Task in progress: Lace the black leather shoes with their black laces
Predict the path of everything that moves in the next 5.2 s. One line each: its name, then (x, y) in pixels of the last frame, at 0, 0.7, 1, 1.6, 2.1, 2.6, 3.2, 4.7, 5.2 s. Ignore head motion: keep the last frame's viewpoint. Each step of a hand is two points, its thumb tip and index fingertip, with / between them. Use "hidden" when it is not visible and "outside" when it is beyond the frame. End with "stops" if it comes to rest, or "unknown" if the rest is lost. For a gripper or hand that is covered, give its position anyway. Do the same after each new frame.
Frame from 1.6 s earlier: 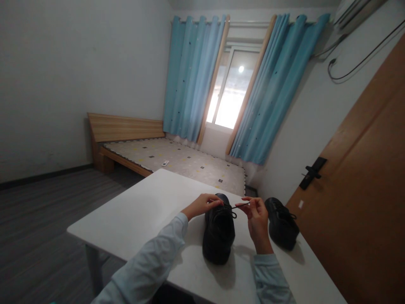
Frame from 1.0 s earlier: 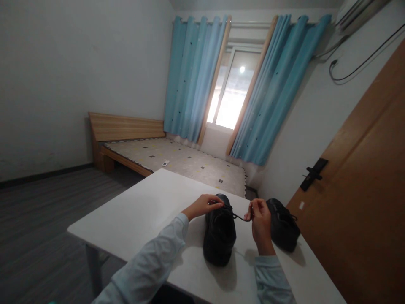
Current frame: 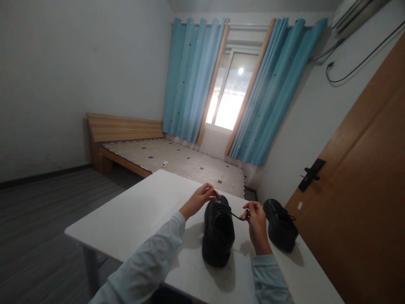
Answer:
black shoelace: (230, 212) (224, 210) stops
left hand: (214, 190)/(214, 193) (225, 209)/(222, 204) (225, 215)/(224, 207) (221, 213)/(221, 208) (222, 212)/(220, 209) (221, 211)/(221, 210) (224, 212)/(221, 210) stops
right hand: (249, 201)/(248, 206) (232, 206)/(232, 207) (227, 215)/(225, 210) (226, 217)/(223, 210) (226, 217)/(223, 210) (227, 217)/(222, 210) (227, 218)/(223, 211) (225, 212)/(223, 210) (227, 211)/(227, 210)

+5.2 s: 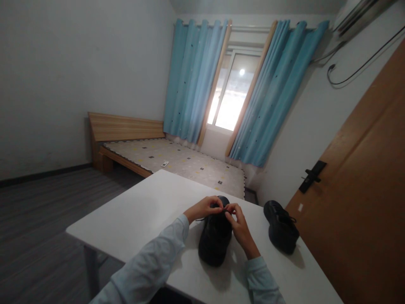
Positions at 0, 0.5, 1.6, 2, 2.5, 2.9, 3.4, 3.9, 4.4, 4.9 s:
black shoelace: (223, 211) (224, 211) (224, 209) (226, 208) (234, 210) (232, 220) (228, 214) stops
left hand: (224, 211)/(223, 211) (225, 213)/(223, 212) (221, 212)/(222, 209) (221, 211)/(227, 206) (216, 207)/(218, 206) (218, 201)/(221, 209) (220, 197)/(214, 215) (221, 204)/(225, 202) (222, 208)/(227, 207) (222, 208)/(227, 207)
right hand: (227, 212)/(228, 212) (230, 209)/(228, 210) (228, 209)/(226, 208) (233, 207)/(233, 207) (247, 203)/(246, 206) (242, 204)/(243, 208) (229, 210)/(229, 213) (228, 210)/(229, 213) (229, 207)/(230, 211) (229, 207)/(232, 209)

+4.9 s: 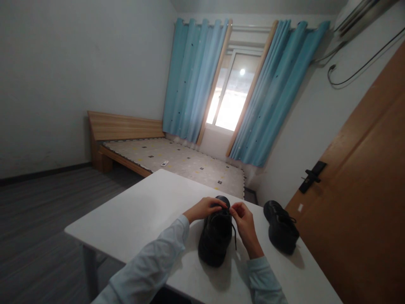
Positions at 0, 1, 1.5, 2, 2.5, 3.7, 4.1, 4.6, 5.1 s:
left hand: (223, 209)/(228, 208) (222, 209)/(228, 208) (222, 209)/(227, 208) (222, 209)/(227, 208) (222, 209)/(228, 208) (223, 209)/(227, 208) (223, 209)/(227, 208) (223, 208)/(223, 207) (222, 212)/(220, 210)
right hand: (230, 208)/(232, 209) (230, 214)/(231, 211) (235, 210)/(234, 211) (238, 205)/(237, 208) (239, 205)/(235, 208) (238, 207)/(237, 210) (236, 208)/(236, 208) (227, 215)/(228, 207) unknown

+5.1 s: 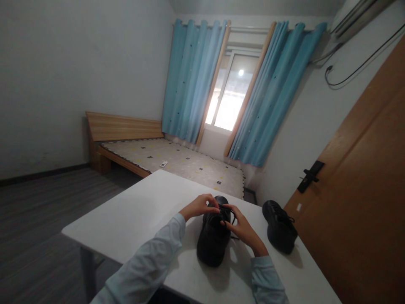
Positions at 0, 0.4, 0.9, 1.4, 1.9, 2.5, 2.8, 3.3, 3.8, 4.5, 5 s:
black shoelace: (223, 210) (222, 210) (222, 209) (221, 209) (221, 209) (221, 208) (220, 207) (220, 208) (219, 208) (217, 203) (216, 203)
left hand: (220, 211)/(218, 210) (221, 211)/(218, 210) (220, 207)/(218, 208) (219, 205)/(216, 207) (221, 207)/(218, 208) (220, 206)/(219, 202) (219, 205)/(217, 201) (219, 209)/(218, 204) (216, 210)/(216, 204) (211, 196)/(210, 192) (211, 192)/(208, 191)

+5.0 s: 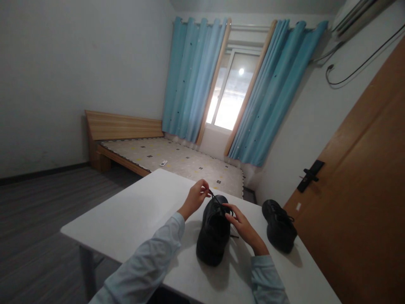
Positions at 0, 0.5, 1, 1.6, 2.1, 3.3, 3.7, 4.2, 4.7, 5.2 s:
black shoelace: (216, 202) (215, 204) (218, 210) (223, 210) (226, 209) (229, 209) (230, 210) (230, 211) (233, 209) (236, 207)
left hand: (211, 191)/(208, 190) (208, 193)/(210, 191) (215, 192)/(213, 207) (217, 205)/(221, 203) (215, 208)/(223, 205) stops
right hand: (226, 214)/(223, 205) (230, 211)/(228, 205) (231, 210)/(231, 210) (228, 209)/(229, 212) (230, 206)/(231, 210) (233, 208)/(235, 203) (234, 210)/(231, 206) (231, 212)/(232, 212) (238, 207)/(241, 209) (244, 205)/(245, 205)

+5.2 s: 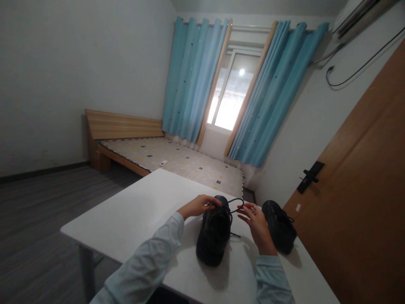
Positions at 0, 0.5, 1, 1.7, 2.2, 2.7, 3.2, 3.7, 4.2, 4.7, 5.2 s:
black shoelace: (235, 208) (235, 209) (236, 210) (232, 208) (223, 210) (221, 209) (221, 207) (221, 207) (221, 206) (219, 205) (218, 209)
left hand: (214, 208)/(222, 206) (215, 208)/(222, 206) (214, 208)/(221, 206) (214, 208)/(221, 205) (215, 207)/(214, 205) (217, 208)/(215, 208) (218, 202)/(217, 204) (218, 202)/(217, 204) (219, 207)/(217, 200) (219, 203)/(215, 199) (214, 209)/(215, 204)
right hand: (243, 205)/(245, 206) (239, 208)/(239, 209) (246, 203)/(248, 206) (236, 206)/(237, 206) (223, 217)/(225, 205) stops

